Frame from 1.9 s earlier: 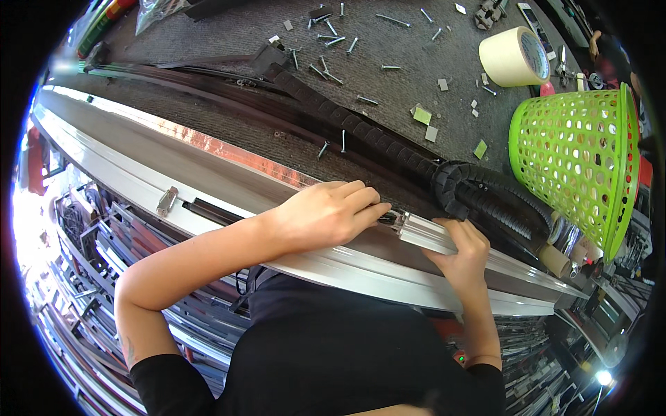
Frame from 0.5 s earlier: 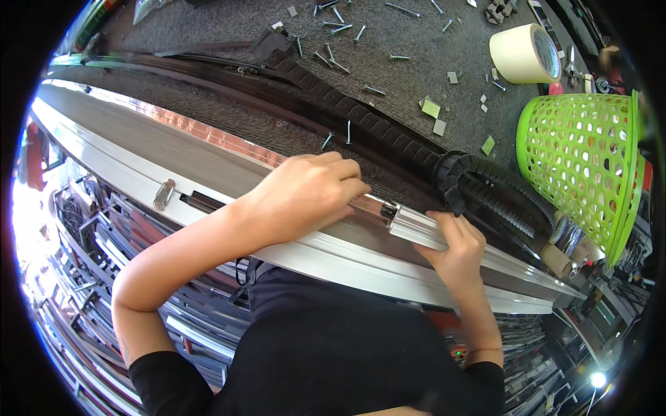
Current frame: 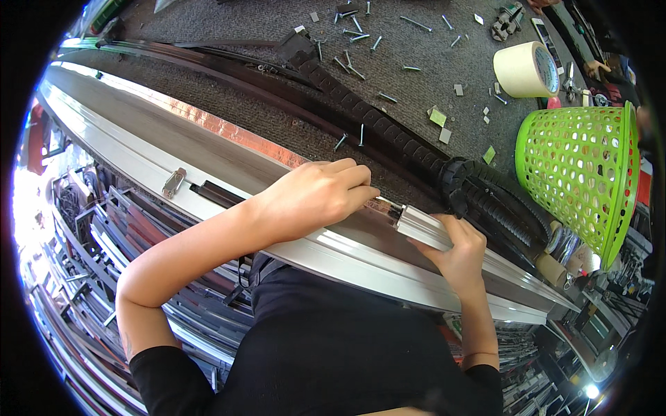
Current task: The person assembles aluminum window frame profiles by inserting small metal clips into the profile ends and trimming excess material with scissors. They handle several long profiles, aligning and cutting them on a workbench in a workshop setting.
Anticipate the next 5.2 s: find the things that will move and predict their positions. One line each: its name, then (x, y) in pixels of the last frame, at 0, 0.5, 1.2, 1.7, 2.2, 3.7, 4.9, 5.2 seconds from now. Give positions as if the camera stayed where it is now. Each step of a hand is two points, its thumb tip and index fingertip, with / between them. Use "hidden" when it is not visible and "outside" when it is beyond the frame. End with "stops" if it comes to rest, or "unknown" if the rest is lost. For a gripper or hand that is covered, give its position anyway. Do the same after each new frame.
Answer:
long white aluminum profile: (495, 261) (498, 263) (494, 265) (493, 263) (487, 257) (481, 249) (458, 243) (420, 229)
gray pleated mesh screen with copper-colored edge strip: (250, 172) (253, 168) (259, 173) (281, 190) (279, 181) (293, 185) (280, 181) (280, 181)
left hand: (354, 207)/(371, 191) (358, 206)/(365, 192) (349, 209)/(360, 197) (374, 231)/(390, 213) (367, 226)/(386, 204) (365, 239)/(385, 218) (245, 154)/(247, 112) (119, 87)/(119, 73)
right hand: (416, 240)/(433, 220) (418, 244)/(438, 224) (417, 242)/(435, 224) (419, 256)/(436, 224) (422, 260)/(436, 225) (427, 266)/(430, 245) (375, 234)/(384, 185) (320, 189)/(332, 148)

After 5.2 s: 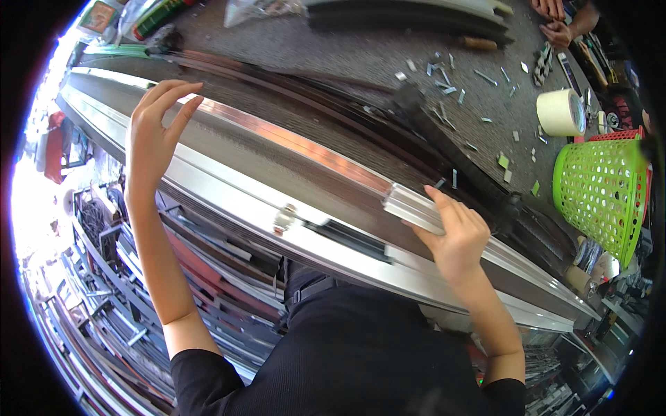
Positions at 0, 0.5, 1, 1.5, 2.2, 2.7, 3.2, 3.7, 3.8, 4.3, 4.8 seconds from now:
long white aluminum profile: (499, 253) (437, 219) (419, 205) (424, 208) (381, 190) (375, 194) (323, 162) (235, 125) (230, 122) (189, 115) (188, 121)
gray pleated mesh screen with copper-colored edge strip: (312, 182) (312, 182) (275, 145) (283, 162) (198, 133) (192, 122) (174, 121) (163, 118) (163, 119) (98, 100) (98, 100)
left hand: (199, 102)/(196, 86) (138, 80)/(141, 73) (139, 83)/(139, 79) (135, 87)/(137, 85) (133, 95)/(137, 85) (143, 100)/(144, 87) (139, 100)/(139, 90) (140, 106)/(141, 91) (139, 106)/(140, 91) (98, 108)/(107, 74) unknown
right hand: (413, 223)/(431, 188) (304, 155)/(326, 127) (211, 122)/(230, 103) (213, 125)/(221, 105) (214, 131)/(226, 112) (210, 129)/(234, 112) (193, 127)/(208, 107) (180, 121)/(197, 101) (177, 120)/(193, 99) (158, 114)/(171, 96) (166, 107)/(177, 88)

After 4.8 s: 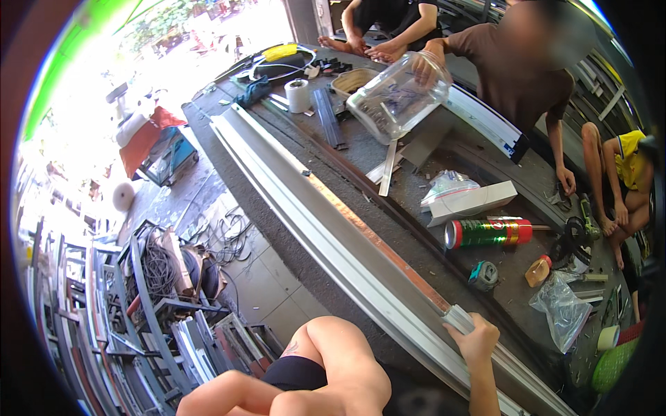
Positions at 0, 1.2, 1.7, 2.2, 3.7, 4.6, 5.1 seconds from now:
long white aluminum profile: (510, 369) (513, 369) (528, 376) (545, 383) (539, 390) (437, 286) (393, 239)
gray pleated mesh screen with copper-colored edge strip: (401, 286) (401, 286) (401, 286) (401, 286) (401, 286) (401, 286) (311, 214)
left hand: outside (226, 248)/(273, 208) (281, 198)/(292, 181) (354, 192)/(353, 179) (247, 195)/(246, 178) (283, 191)/(288, 189) (304, 185)/(310, 181)
right hand: (446, 326)/(467, 318) (449, 323)/(470, 317) (438, 322)/(459, 319) (432, 317)/(455, 314) (434, 317)/(459, 311) (355, 242)/(377, 238) (320, 212)/(336, 205)

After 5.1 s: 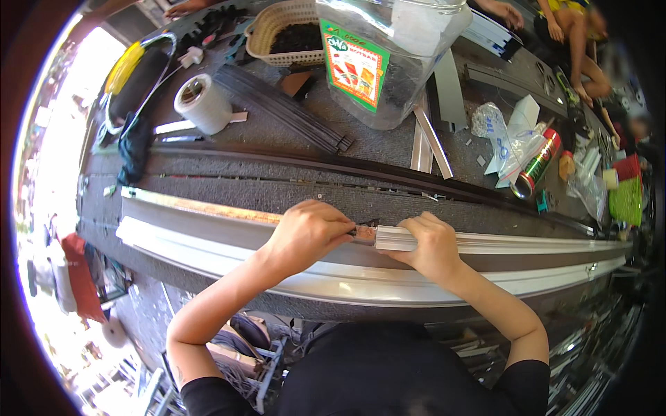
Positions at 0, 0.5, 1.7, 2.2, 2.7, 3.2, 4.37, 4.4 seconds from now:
long white aluminum profile: (510, 244) (481, 237) (433, 236) (375, 242) (311, 238) (171, 206) (164, 202) (165, 201)
gray pleated mesh screen with copper-colored edge strip: (364, 252) (362, 270) (323, 253) (258, 237) (249, 222) (240, 231) (237, 265) (237, 264)
left hand: (347, 239)/(348, 227) (350, 244)/(350, 232) (287, 237)/(291, 218) (124, 186)/(121, 179) (129, 197)/(134, 195) (131, 208)/(131, 192) (120, 211)/(127, 207) (120, 210)/(128, 206)
right hand: (386, 249)/(401, 230) (377, 253)/(386, 230) (328, 245)/(341, 220) (267, 231)/(281, 207) (228, 224)/(241, 203) (176, 214)/(178, 195) (173, 231)/(168, 209) (174, 231)/(169, 209)

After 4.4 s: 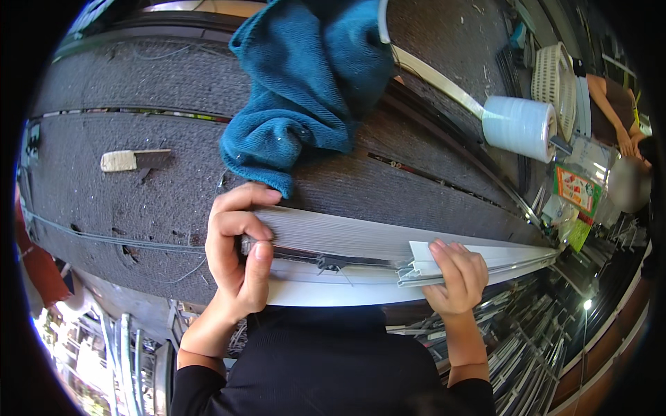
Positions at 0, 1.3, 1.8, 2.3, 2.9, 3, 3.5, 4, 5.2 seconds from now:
long white aluminum profile: (491, 259) (475, 257) (501, 263) (516, 256) (508, 245) (505, 243) (515, 250) (508, 242) (508, 261)
gray pleated mesh screen with copper-colored edge strip: (380, 248) (454, 212) (412, 210) (463, 238) (467, 238) (472, 239) (481, 240) (479, 239) (419, 210)
left hand: (267, 246)/(267, 220) (383, 218)/(386, 209) (377, 227)/(379, 211) (285, 198)/(293, 178) (290, 193)/(296, 178) (294, 187)/(295, 178) (227, 141)/(252, 149) (231, 148)/(258, 147) (247, 108)/(302, 122)
right hand: (418, 262)/(432, 241) (439, 231)/(444, 185) (408, 233)/(426, 192) (386, 236)/(416, 205) (352, 231)/(382, 196) (349, 231)/(380, 197) (368, 230)/(396, 195) (351, 225)/(376, 183) (385, 200)/(401, 180)

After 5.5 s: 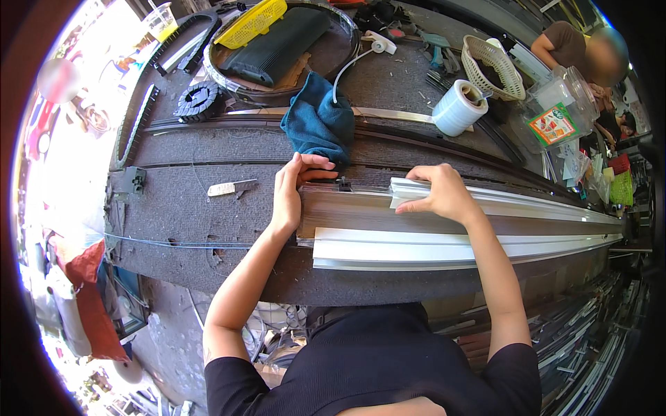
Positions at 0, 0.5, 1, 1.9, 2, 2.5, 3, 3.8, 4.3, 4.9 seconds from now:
long white aluminum profile: (510, 202) (507, 206) (505, 197) (511, 132) (511, 132) (511, 132) (511, 132) (617, 217) stops
gray pleated mesh screen with copper-colored edge strip: (432, 222) (428, 220) (480, 218) (500, 147) (500, 147) (500, 147) (500, 147) (500, 147) (622, 225) (622, 226)
left hand: (293, 152)/(324, 164) (301, 155)/(331, 170) (297, 164)/(321, 178) (596, 252)/(581, 246) (605, 256)/(591, 252) (620, 239)/(614, 238) (624, 231)/(622, 229) (615, 217)/(617, 212) stops
right hand: (398, 214)/(410, 185) (399, 217)/(416, 188) (390, 215)/(401, 185) (557, 316)/(558, 311) (560, 317)/(559, 313) (582, 306)/(580, 307) (600, 298)/(598, 301) (626, 242)/(624, 241) (622, 221)/(620, 221) (624, 219)/(619, 221)

